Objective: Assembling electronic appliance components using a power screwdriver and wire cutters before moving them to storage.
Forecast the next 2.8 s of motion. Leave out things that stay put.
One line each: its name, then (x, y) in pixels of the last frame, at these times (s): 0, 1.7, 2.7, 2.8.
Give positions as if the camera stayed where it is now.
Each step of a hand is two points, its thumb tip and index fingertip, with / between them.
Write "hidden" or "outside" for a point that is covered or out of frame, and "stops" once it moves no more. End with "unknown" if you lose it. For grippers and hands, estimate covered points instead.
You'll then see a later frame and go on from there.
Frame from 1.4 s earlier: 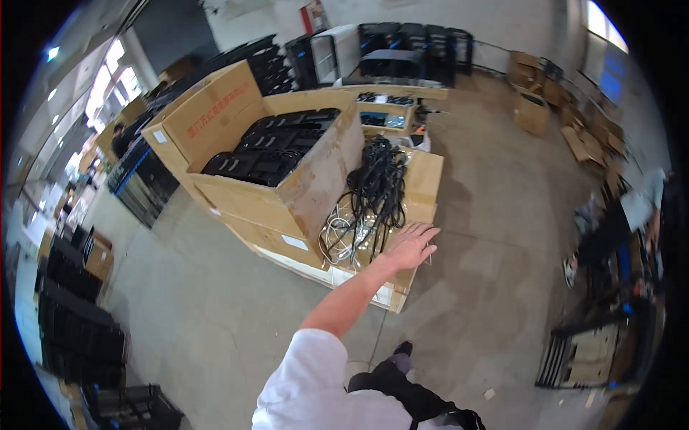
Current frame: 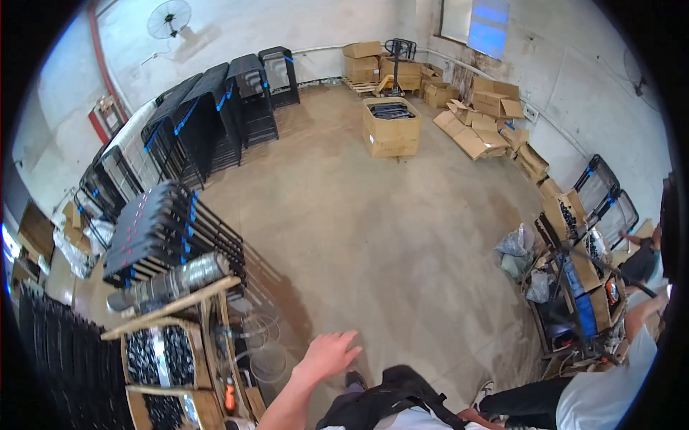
left hand: (357, 351)/(349, 335) (300, 144)/(297, 148) (322, 82)/(322, 85) (321, 84)/(320, 87)
right hand: (449, 420)/(452, 418) (368, 144)/(370, 148) (361, 105)/(362, 107) (360, 103)/(361, 106)

